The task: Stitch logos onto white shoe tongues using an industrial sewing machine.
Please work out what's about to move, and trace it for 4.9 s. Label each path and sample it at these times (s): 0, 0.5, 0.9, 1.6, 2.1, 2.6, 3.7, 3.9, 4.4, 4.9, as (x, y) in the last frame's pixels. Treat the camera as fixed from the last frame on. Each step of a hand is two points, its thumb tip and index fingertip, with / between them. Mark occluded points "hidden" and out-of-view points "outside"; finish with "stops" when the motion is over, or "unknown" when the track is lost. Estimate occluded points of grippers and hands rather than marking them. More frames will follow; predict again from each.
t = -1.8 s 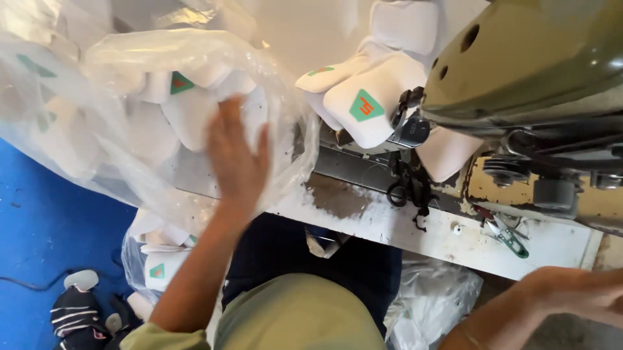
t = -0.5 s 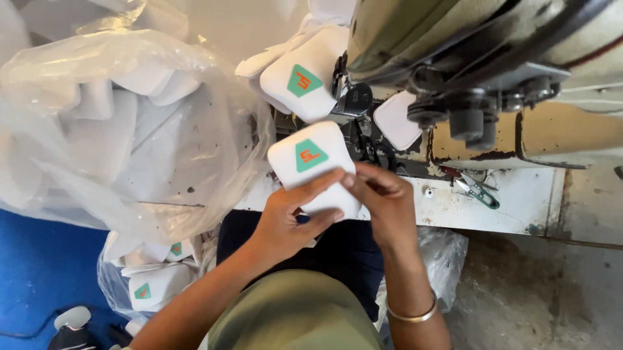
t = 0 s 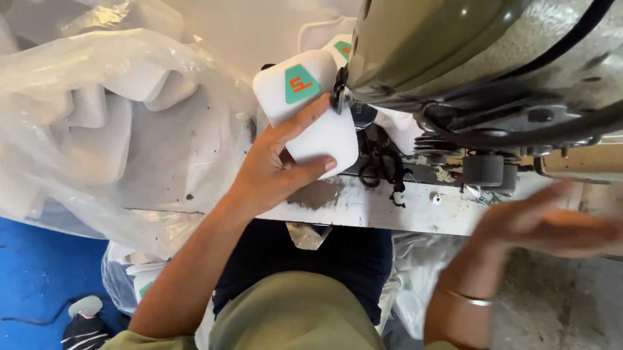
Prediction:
white shoe tongue with green logo: (307, 114) (304, 101) (306, 74) (280, 130) (297, 114) (305, 98) stops
white shoe tongue with green logo: hidden hidden hidden hidden hidden hidden (290, 206) (287, 235) (323, 209) (313, 128)
left hand: (330, 163)/(324, 96) (316, 153)/(320, 82) (310, 120)/(332, 56) (286, 158)/(271, 132) (316, 147)/(305, 113) (222, 132)/(217, 108) (243, 259)/(238, 229) (276, 267)/(291, 240) (342, 271)/(350, 218) (341, 170)/(325, 101)
right hand: (552, 176)/(604, 184) (582, 178)/(597, 185) (340, 121)/(364, 136) (342, 127)/(358, 141) (409, 160)/(453, 157) (587, 197)/(611, 206) (302, 215)/(288, 203) (317, 239)/(307, 236) (360, 216)/(357, 196) (422, 147)/(458, 143)

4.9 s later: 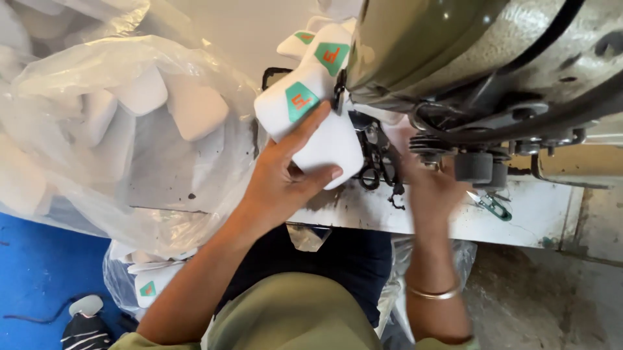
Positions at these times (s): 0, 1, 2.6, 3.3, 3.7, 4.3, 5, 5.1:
white shoe tongue with green logo: (310, 131) (310, 90) (308, 98) (306, 84) stops
white shoe tongue with green logo: (198, 107) (198, 107) (198, 107) (176, 141) (275, 206) (315, 155) (304, 138) (303, 135)
left hand: (337, 173)/(321, 105) (308, 130)/(331, 64) (313, 123)/(314, 97) (156, 158)/(135, 136) (249, 245)/(234, 204) (349, 208)/(334, 149) (321, 186)/(322, 119) (317, 184)/(320, 120)
right hand: (419, 151)/(454, 147) (341, 131)/(363, 149) (604, 208)/outside (343, 212)/(358, 195) (301, 239)/(302, 219) (354, 158)/(365, 152) (565, 198)/(605, 212) (581, 201)/(614, 210)

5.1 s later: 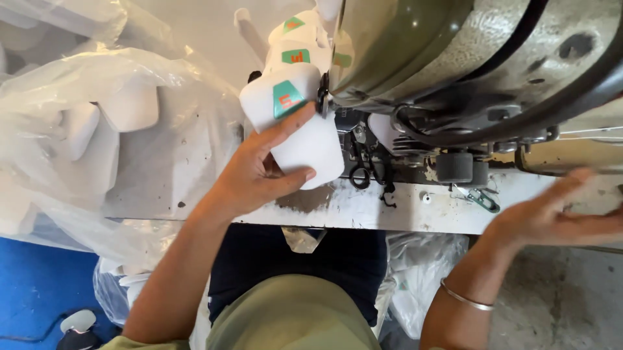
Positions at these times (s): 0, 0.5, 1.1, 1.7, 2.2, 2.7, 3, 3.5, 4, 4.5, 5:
white shoe tongue with green logo: (294, 126) (296, 83) (268, 90) (291, 130) (289, 104) (297, 87) stops
white shoe tongue with green logo: (129, 103) (129, 103) (129, 103) (129, 103) (129, 103) (134, 111) (167, 135) (279, 206) (306, 155) (295, 112) (310, 99)
left hand: (309, 174)/(308, 109) (294, 126)/(320, 61) (280, 123)/(266, 88) (310, 175)/(302, 145) (305, 120)/(302, 90) (129, 138)/(116, 98) (140, 166)/(124, 149) (272, 250)/(264, 216) (346, 207)/(330, 150) (322, 165)/(318, 101) (311, 147)/(323, 85)
right hand: (572, 180)/(604, 186) (331, 126)/(353, 138) (330, 126)/(354, 140) (330, 134)/(353, 147) (580, 177)/(614, 192) (555, 202)/(583, 200) (301, 206)/(295, 196) (300, 226)/(296, 225) (347, 159)/(361, 153) (581, 172)/(615, 179) (381, 145)/(368, 143)

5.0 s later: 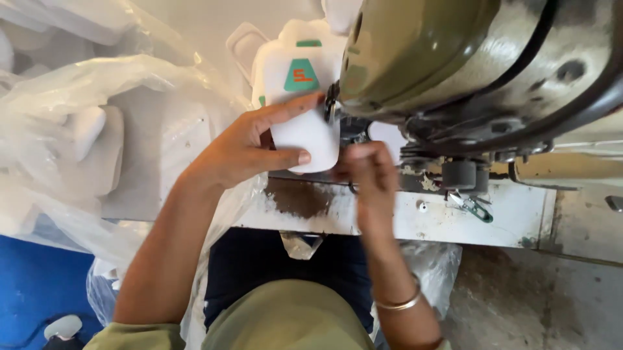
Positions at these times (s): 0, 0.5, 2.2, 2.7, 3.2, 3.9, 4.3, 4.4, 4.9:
white shoe tongue with green logo: (303, 110) (286, 94) (311, 107) (283, 106) stops
white shoe tongue with green logo: (86, 131) (86, 131) (86, 131) (71, 151) (166, 183) (291, 250) (296, 192) (289, 167) (284, 137)
left hand: (304, 157)/(315, 98) (298, 137)/(303, 84) (290, 137)/(293, 104) (89, 175)/(54, 153) (138, 218)/(144, 196) (302, 285)/(312, 259) (330, 239)/(321, 192) (328, 212)/(309, 159) (312, 180)/(300, 120)
right hand: (371, 155)/(358, 153) (331, 139)/(347, 157) (548, 206)/(565, 211) (345, 281)/(392, 266) unknown

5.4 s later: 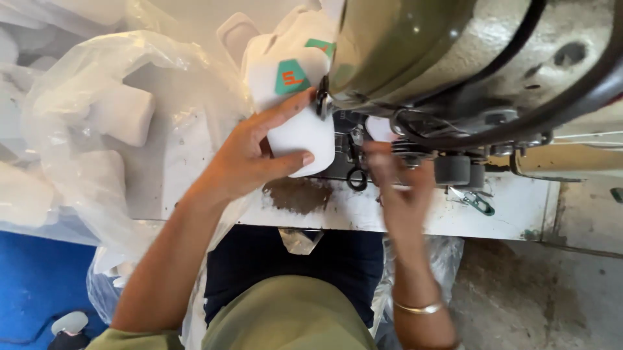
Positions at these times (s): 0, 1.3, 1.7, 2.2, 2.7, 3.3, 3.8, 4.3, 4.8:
white shoe tongue with green logo: (292, 110) (277, 142) (278, 125) (293, 107) (288, 94) stops
white shoe tongue with green logo: (124, 114) (124, 114) (124, 114) (124, 114) (120, 125) (282, 222) (296, 173) (285, 126) (291, 112)
left hand: (308, 157)/(308, 90) (296, 186)/(290, 162) (301, 156)/(291, 121) (249, 134)/(244, 102) (110, 155)/(93, 127) (289, 264)/(294, 234) (332, 225)/(319, 171) (308, 176)/(303, 106) (300, 165)/(304, 96)
right hand: (396, 160)/(413, 149) (317, 146)/(340, 152) (385, 166)/(400, 161) (547, 207)/(572, 211) (309, 214)/(322, 193) (313, 246)/(310, 226) (338, 179)/(338, 169) unknown

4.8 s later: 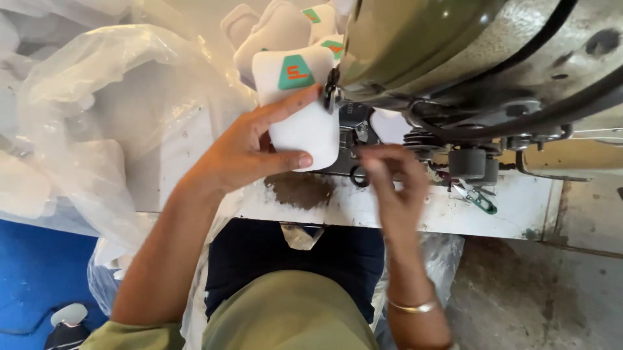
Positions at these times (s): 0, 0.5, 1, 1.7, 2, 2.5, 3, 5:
white shoe tongue with green logo: (297, 107) (295, 77) (282, 94) (270, 115) (281, 131) (290, 132) (290, 99) (295, 99)
clear plastic bag: (131, 134) (131, 134) (131, 134) (131, 134) (131, 134) (131, 134) (131, 134) (51, 171)
left hand: (307, 160)/(312, 90) (299, 121)/(313, 58) (265, 103)/(245, 69) (252, 131)/(231, 97) (275, 158)/(266, 141) (297, 162)/(291, 140) (299, 117)/(296, 92) outside
right hand: (382, 162)/(388, 159) (332, 120)/(353, 139) (329, 126)/(352, 144) (373, 104)/(369, 114) (332, 140)/(346, 149) (329, 148)/(348, 153) (561, 187)/(591, 196) (212, 226)/(216, 162)

